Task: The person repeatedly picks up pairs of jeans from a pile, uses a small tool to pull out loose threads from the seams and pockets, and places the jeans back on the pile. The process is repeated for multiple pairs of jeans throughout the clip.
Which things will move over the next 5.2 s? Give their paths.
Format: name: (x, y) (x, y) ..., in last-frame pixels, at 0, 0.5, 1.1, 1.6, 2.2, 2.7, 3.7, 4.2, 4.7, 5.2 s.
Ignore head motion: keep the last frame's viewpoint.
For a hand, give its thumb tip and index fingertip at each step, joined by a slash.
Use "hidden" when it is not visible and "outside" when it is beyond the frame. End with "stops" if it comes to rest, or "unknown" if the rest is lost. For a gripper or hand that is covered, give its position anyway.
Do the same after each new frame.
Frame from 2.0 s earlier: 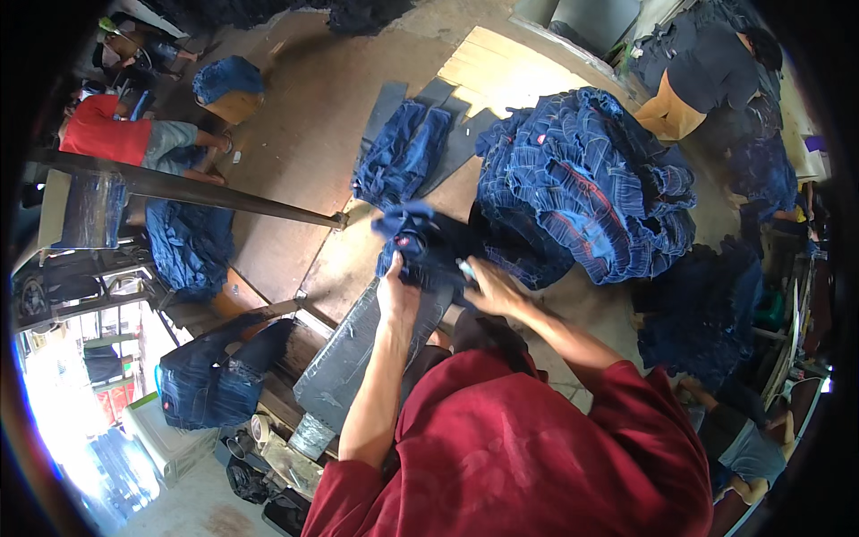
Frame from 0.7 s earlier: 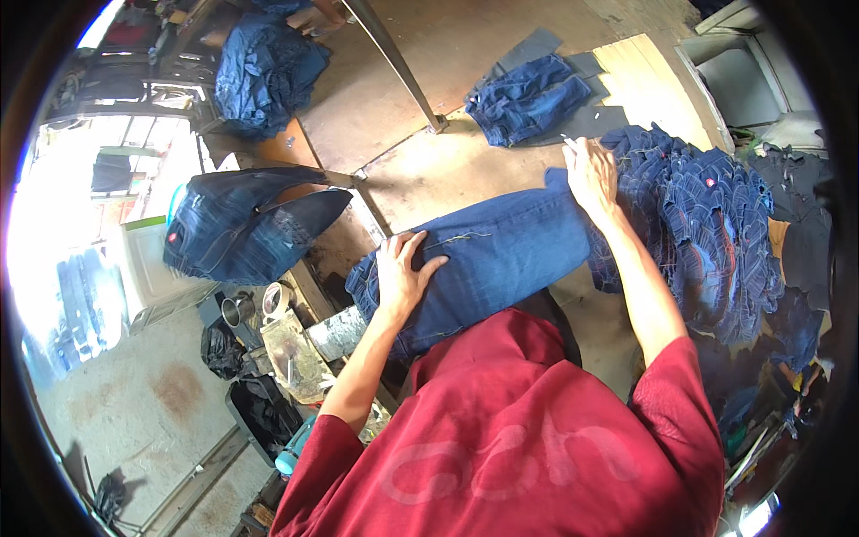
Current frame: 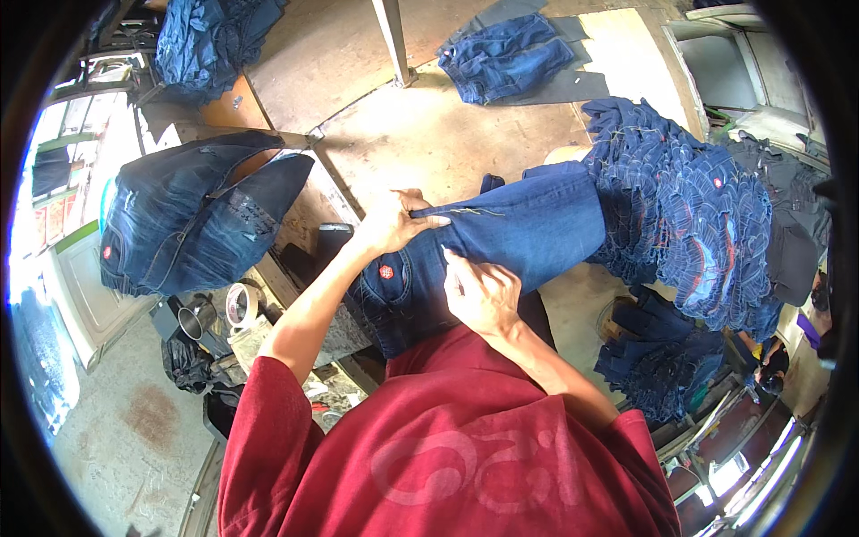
dark blue jeans: (476, 248) (476, 239) (480, 240) (482, 236) (481, 238) (484, 239) (485, 237) (484, 237) (484, 241) (498, 258)
small metal blade tool: (447, 252) (449, 248) (450, 243) (454, 243) (458, 247) (458, 253) (462, 246) (465, 253) (466, 250) (551, 306)
left hand: (445, 222)/(426, 214) (450, 224)/(432, 215) (449, 222)/(432, 218) (449, 221)/(434, 216) (448, 221)/(438, 214) (448, 216)/(435, 215) (445, 212)/(430, 216) (448, 212)/(435, 214) (443, 212)/(428, 215) (589, 199)/(545, 152)
right hand: (454, 269)/(449, 253) (451, 261)/(451, 247) (454, 257)/(451, 244) (456, 258)/(455, 244) (460, 258)/(457, 243) (464, 266)/(460, 253) (466, 264)/(463, 250) (468, 265)/(466, 252) (470, 265)/(467, 254) (544, 302)/(545, 290)

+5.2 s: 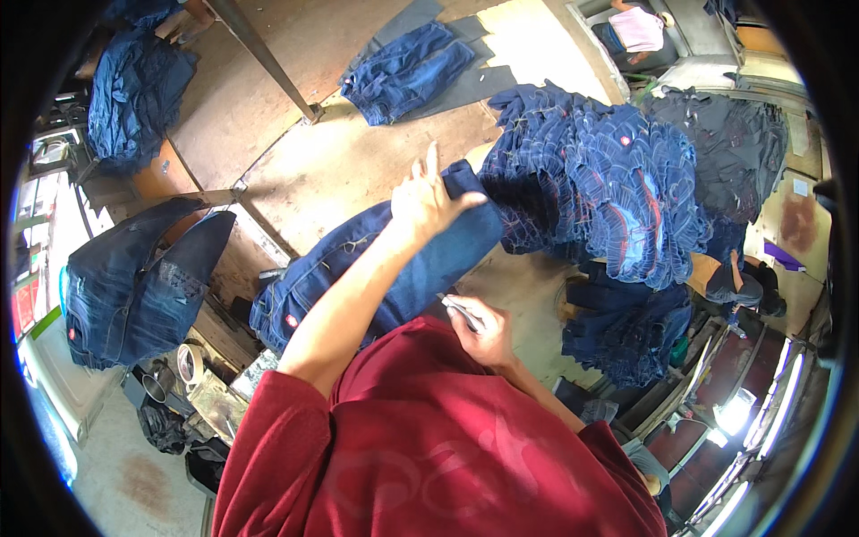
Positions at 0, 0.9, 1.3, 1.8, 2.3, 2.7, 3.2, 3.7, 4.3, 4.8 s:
dark blue jeans: (396, 275) (400, 253) stops
small metal blade tool: (460, 310) (435, 221) (447, 239) (433, 212) (454, 240) (437, 214) (442, 216) stops
left hand: (479, 195)/(427, 161) (440, 148)/(419, 164) stops
right hand: (453, 308)/(450, 295) (442, 233)/(437, 221) (452, 254)/(446, 239) (437, 220)/(434, 209) (455, 247)/(450, 234) (442, 222)/(438, 213) (448, 228)/(444, 217) stops

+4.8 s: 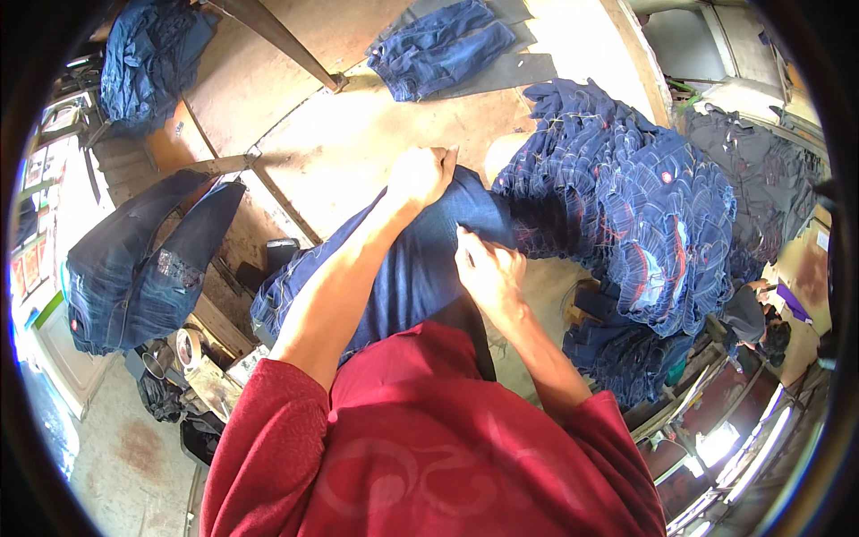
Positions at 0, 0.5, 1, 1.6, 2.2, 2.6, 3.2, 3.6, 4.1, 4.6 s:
dark blue jeans: (407, 263) (407, 264) (397, 253) (386, 276) (381, 281) (383, 281) (382, 278) (381, 279) (380, 282) (370, 278)
small metal blade tool: (460, 231) (469, 225) (474, 242) (519, 235) (486, 237) (481, 237) (478, 236) (481, 235) (536, 208) (470, 202)
left hand: (456, 149)/(443, 168) (458, 151)/(441, 166) (420, 265)/(416, 259) (491, 272)/(468, 246) (466, 270)/(466, 274) (463, 272)/(464, 276) (467, 267)/(463, 272) (460, 267)/(463, 271) (460, 291)/(440, 223) (446, 279)/(425, 205)
right hand: (464, 241)/(462, 235) (476, 238)/(479, 227) (478, 244)/(484, 242) (499, 245)/(502, 243) (480, 244)/(491, 251) (477, 248)/(494, 256) (473, 249)/(487, 252) (475, 248)/(489, 251) (519, 215)/(525, 217) (463, 221)/(477, 205)

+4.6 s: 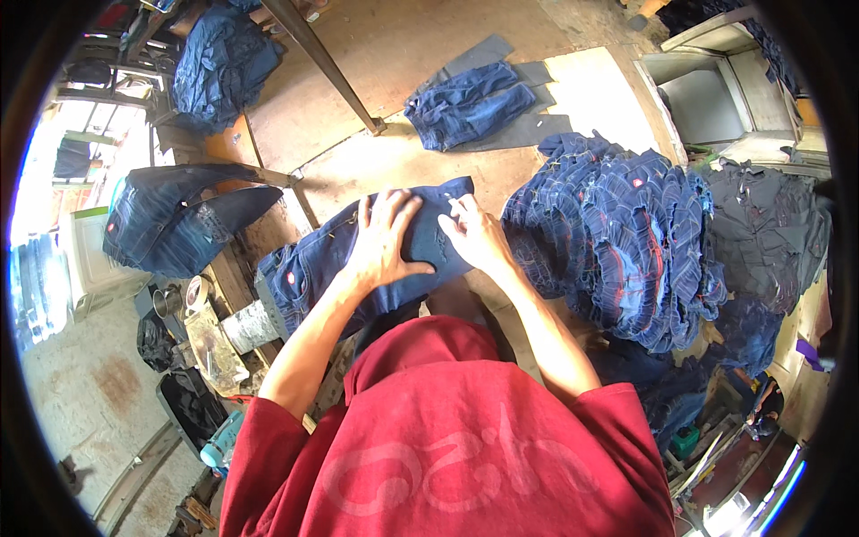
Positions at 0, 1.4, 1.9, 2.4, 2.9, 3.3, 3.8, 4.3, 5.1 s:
dark blue jeans: (362, 255) (384, 261) (380, 257) (377, 258) (375, 263) (377, 264) (370, 265) (372, 264) (511, 201)
small metal blade tool: (454, 203) (429, 269) (416, 280) (413, 289) (417, 283) (371, 316) (357, 304) (422, 262) (600, 188)
left hand: (430, 273)/(416, 201) (326, 273)/(344, 271) (359, 307)/(368, 296) (354, 318)/(365, 299) (350, 321)/(359, 302) (355, 324)/(358, 300) (355, 324)/(356, 296) (350, 320)/(348, 284) (478, 215)/(490, 208)
right hand: (446, 217)/(461, 208) (425, 266)/(427, 276) (392, 275)/(401, 293) (391, 283)/(408, 306) (404, 291)/(417, 290) (374, 317)/(387, 322) (362, 306)/(374, 311) (430, 271)/(442, 277) (567, 181)/(580, 193)

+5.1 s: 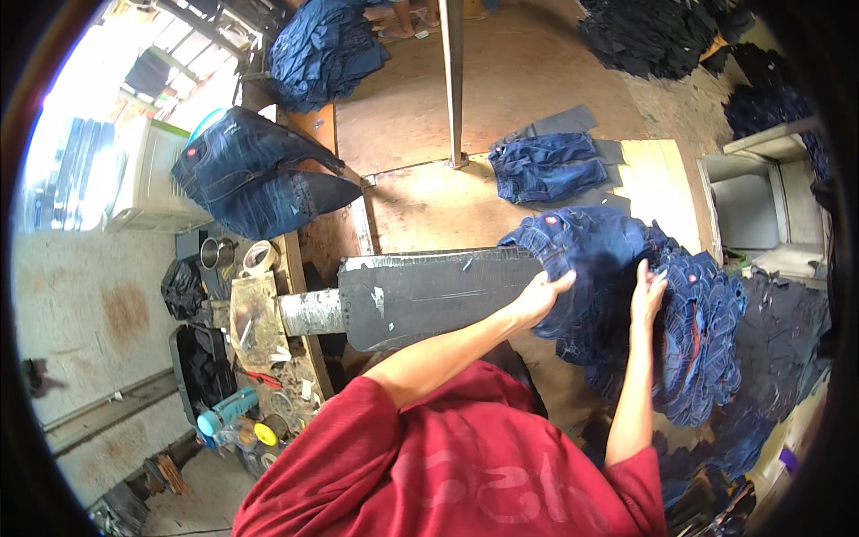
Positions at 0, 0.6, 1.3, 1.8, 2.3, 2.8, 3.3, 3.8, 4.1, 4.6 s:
dark blue jeans: (591, 268) (509, 277) (448, 295) (456, 305) (442, 297) (442, 298) (451, 299) (445, 290) stops
small metal blade tool: (660, 275) (633, 291) (598, 310) (601, 318) (506, 290) (591, 309) (601, 289) (439, 285) (438, 279) (445, 322)
left hand: (569, 274)/(576, 271) (457, 254)/(469, 250) (340, 351)/(330, 325) (483, 242)/(469, 249) (481, 236)/(457, 241) (479, 237)/(459, 256) (477, 235)/(457, 235) (471, 227)/(467, 222) stops
right hand: (636, 263)/(642, 276) (496, 337)/(504, 325) (586, 286)/(579, 302) (586, 306)/(588, 307) (509, 304)/(513, 299) (572, 293)/(578, 306) (589, 277)/(597, 285) (443, 299)/(442, 286) (439, 290)/(438, 284) (448, 327)/(446, 317)

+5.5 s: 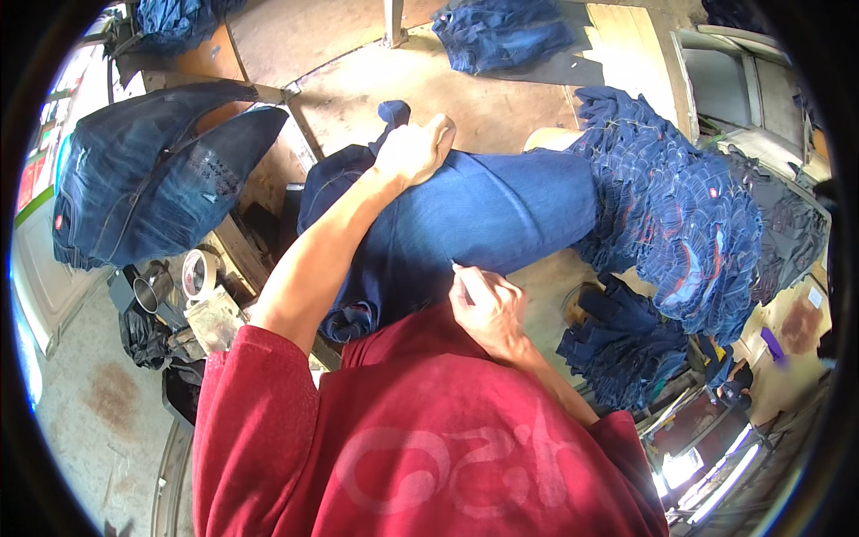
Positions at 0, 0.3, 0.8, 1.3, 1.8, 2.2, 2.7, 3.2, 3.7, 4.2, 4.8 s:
small metal blade tool: (456, 267) (451, 265) (445, 238) (453, 246) (456, 249) (458, 258) (461, 249) (438, 232) (440, 241) (476, 254) hidden
left hand: (453, 133)/(449, 126) (450, 134)/(445, 128) (450, 133)/(448, 126) (451, 133)/(441, 131) (452, 134)/(443, 129) (451, 135)/(443, 129) (450, 133)/(444, 128) (451, 135)/(443, 130) (451, 136)/(444, 131) (419, 252)/(410, 241) (407, 266)/(399, 262)
right hand: (460, 278)/(456, 267) (462, 273)/(457, 267) (450, 253)/(447, 238) (460, 256)/(457, 249) (462, 262)/(458, 256) (462, 261)/(460, 264) (466, 262)/(462, 252) (447, 248)/(440, 235) (445, 258)/(441, 242) (463, 244)/(472, 236) (455, 241)/(462, 240)

